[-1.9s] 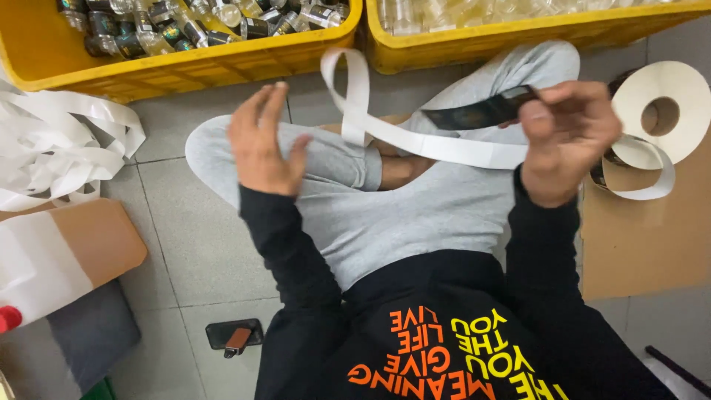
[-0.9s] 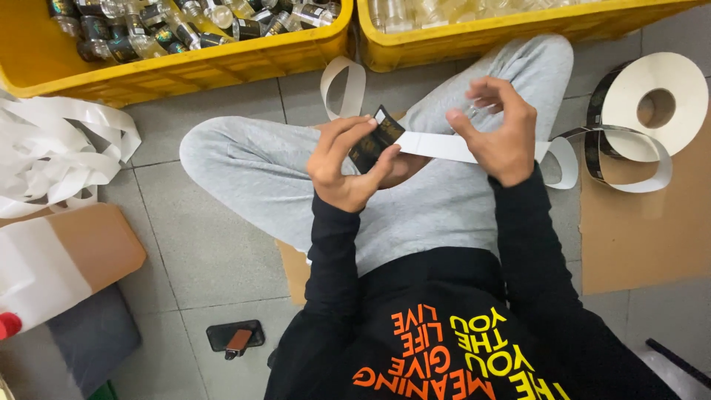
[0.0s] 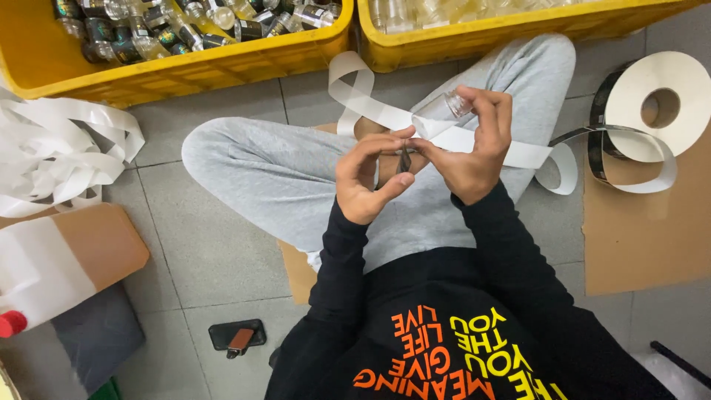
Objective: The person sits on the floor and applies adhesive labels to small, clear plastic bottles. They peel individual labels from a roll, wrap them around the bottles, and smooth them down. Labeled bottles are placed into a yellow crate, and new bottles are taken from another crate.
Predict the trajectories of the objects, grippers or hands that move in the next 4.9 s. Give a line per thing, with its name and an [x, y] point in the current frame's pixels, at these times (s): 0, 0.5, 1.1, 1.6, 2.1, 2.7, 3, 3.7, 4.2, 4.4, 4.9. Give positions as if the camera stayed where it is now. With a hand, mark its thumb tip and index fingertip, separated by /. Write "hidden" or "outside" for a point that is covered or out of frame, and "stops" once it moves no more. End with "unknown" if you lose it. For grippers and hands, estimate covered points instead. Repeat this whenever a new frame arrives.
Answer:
black adhesive label: [403, 158] [370, 161] [384, 177] [383, 169] [390, 198] [397, 199] [405, 201] [389, 203] [401, 212] [392, 207] [397, 205]
small clear plastic bottle: [441, 112] [415, 120] [422, 164] [429, 167] [428, 168] [422, 155] [422, 151] [421, 159] [426, 157] stops
left hand: [417, 176]/[405, 144] [376, 179]/[361, 143] [397, 204]/[387, 165] [397, 187]/[393, 165] [404, 217]/[392, 184] [413, 215]/[397, 181] [418, 224]/[403, 183] [402, 224]/[386, 186] [412, 235]/[399, 196] [402, 228]/[389, 189] [409, 227]/[396, 185]
right hand: [404, 134]/[457, 85] [435, 133]/[444, 113] [428, 192]/[417, 124] [437, 201]/[424, 125] [439, 205]/[427, 125] [422, 182]/[422, 121] [424, 173]/[419, 113] [419, 181]/[426, 114] [410, 173]/[432, 104] [413, 177]/[441, 106] [409, 182]/[440, 114]

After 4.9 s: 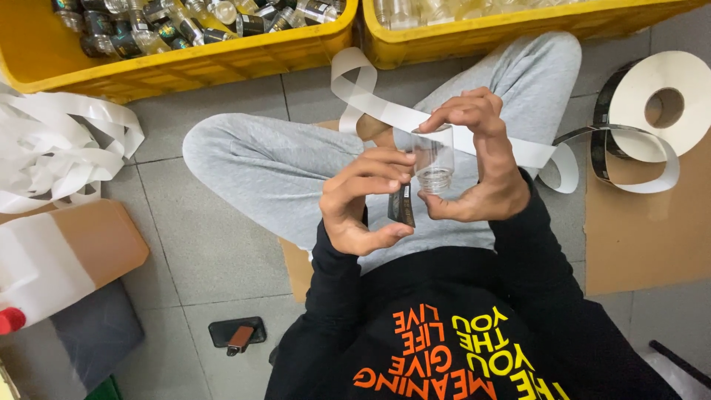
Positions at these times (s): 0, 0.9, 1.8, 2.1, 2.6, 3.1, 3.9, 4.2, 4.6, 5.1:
black adhesive label: [401, 206] [400, 203] [391, 207] [387, 208] [370, 215] [381, 209] [400, 182] [402, 183] [405, 180] [403, 176]
small clear plastic bottle: [433, 160] [437, 159] [425, 157] [428, 164] [429, 172] [432, 179] [443, 177] stops
left hand: [413, 227]/[400, 186] [415, 224]/[400, 182] [403, 227]/[388, 183] [398, 232]/[384, 185] [393, 239]/[377, 193] [391, 230]/[374, 194] [408, 201]/[406, 183] [411, 200]/[412, 182] [413, 195]/[413, 178] [411, 192]/[415, 178]
right hand: [413, 182]/[446, 113] [417, 188]/[463, 114] [419, 184]/[454, 103] [419, 198]/[445, 110] [423, 212]/[438, 137] [424, 220]/[438, 142] [432, 216]/[441, 138] [431, 213]/[440, 137] stops

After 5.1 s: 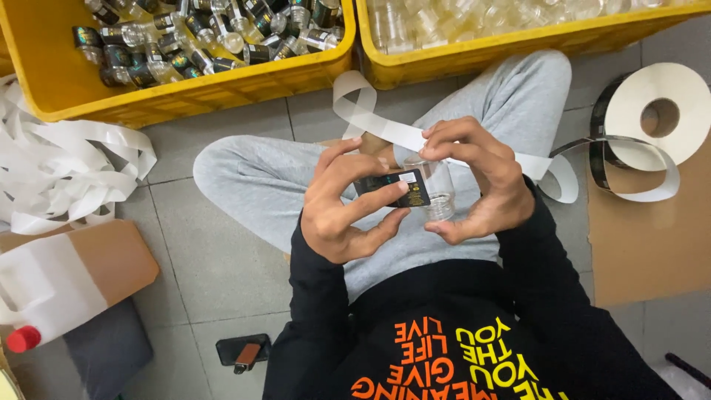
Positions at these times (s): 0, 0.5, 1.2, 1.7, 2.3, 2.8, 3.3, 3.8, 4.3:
small clear plastic bottle: [434, 189] [434, 187] [433, 187] [435, 190] [430, 198] [427, 200] [429, 194] [405, 162] [414, 174]
left hand: [405, 203]/[407, 189] [404, 202]/[405, 186] [404, 201]/[405, 185] [406, 202]/[407, 186] [423, 218]/[406, 171] [425, 205]/[409, 174] [424, 199]/[405, 169] [399, 169]/[372, 153] [405, 174]/[388, 157]
right hand: [422, 223]/[428, 153] [424, 219]/[427, 150] [423, 220]/[426, 152] [423, 223]/[426, 154] [422, 230]/[420, 161] [423, 234]/[418, 165] [432, 234]/[415, 155] [425, 191]/[431, 150] [440, 188]/[434, 149]

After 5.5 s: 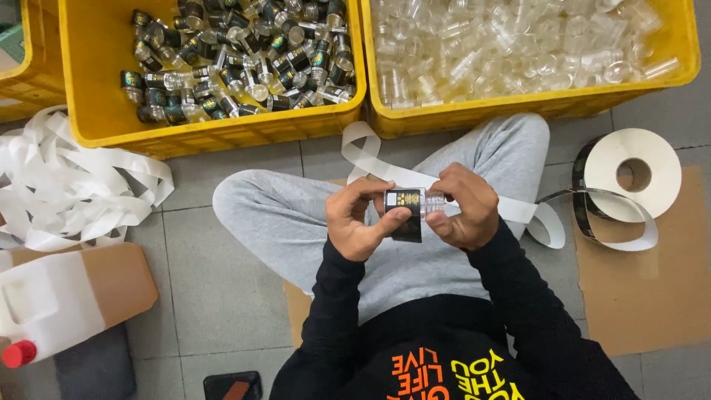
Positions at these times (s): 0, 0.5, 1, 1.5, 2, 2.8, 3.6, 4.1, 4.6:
black adhesive label: [404, 211] [415, 184] [413, 192] [405, 190] [410, 190] [416, 190] [406, 187] [407, 185] [419, 183]
small clear plastic bottle: [413, 202] [427, 174] [422, 187] [414, 184] [418, 183] [415, 190] [408, 187] [404, 187] [413, 186]
left hand: [413, 210]/[395, 182] [415, 185]/[404, 144] [421, 206]/[407, 162] [409, 197]/[401, 167] [422, 196]/[405, 163] [421, 209]/[404, 172] [416, 205]/[406, 161] [418, 204]/[400, 162] [427, 197]/[405, 166]
right hand: [425, 215]/[428, 191] [448, 185]/[440, 167] [439, 183]/[443, 188] [425, 188]/[437, 186] [432, 180]/[441, 183] [447, 163]/[456, 195] [432, 170]/[436, 184] [434, 158]/[437, 199] [428, 156]/[440, 191]

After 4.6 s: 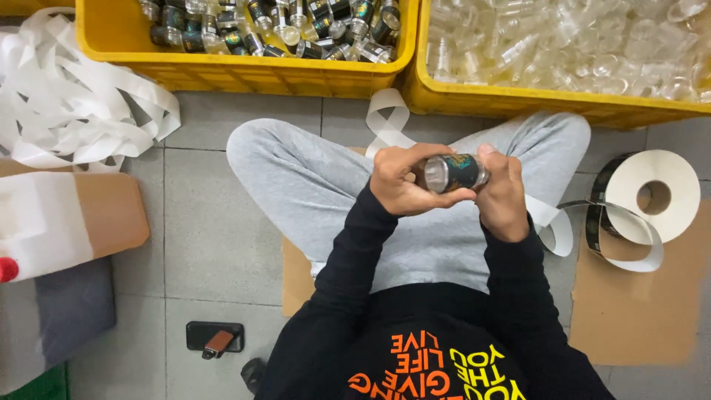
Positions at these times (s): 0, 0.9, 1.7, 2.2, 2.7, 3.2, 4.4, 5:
black adhesive label: [460, 171] [453, 155] [442, 160] [331, 40] hidden hidden hidden hidden
small clear plastic bottle: [453, 172] [451, 156] [439, 161] [336, 39] hidden hidden hidden hidden
small clear plastic bottle: [518, 50] [518, 50] [518, 50] [518, 50] [518, 50] [518, 50] [518, 32] [522, 155]
long white backing strip with black labels: [539, 210] [539, 210] [539, 210] [447, 167] [450, 165] [465, 172] [466, 174] [472, 179]
left hand: [470, 188]/[454, 150] [456, 162]/[455, 139] [456, 169]/[442, 141] [332, 56]/[331, 46] [382, 96]/[373, 85] [423, 128]/[416, 122] [422, 139]/[417, 131] [431, 179]/[446, 146]
right hand: [474, 144]/[476, 183] [494, 139]/[471, 180] [479, 140]/[471, 186] [458, 159]/[462, 174] [456, 172]/[474, 170] [453, 175]/[476, 158] [499, 50]/[533, 14] [497, 164]/[531, 132]

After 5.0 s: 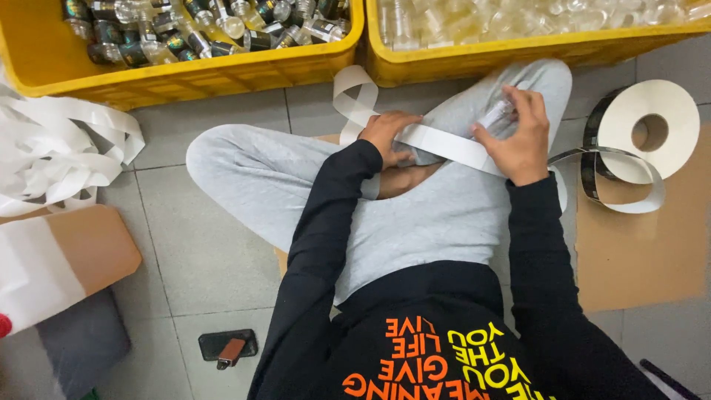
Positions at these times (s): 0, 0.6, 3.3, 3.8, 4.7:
small clear plastic bottle: [495, 116] [475, 127] [466, 128] hidden hidden
long white backing strip with black labels: [453, 148] [442, 153] [423, 186] [424, 185] [417, 185]
left hand: [412, 155]/[421, 118] [408, 164]/[413, 135] [398, 173]/[386, 193] [424, 164]/[388, 157] [396, 143]/[383, 150]
right hand: [473, 130]/[503, 89] [440, 129]/[480, 97] [415, 225]/[435, 179] [407, 157]/[416, 138] [398, 157]/[410, 138]

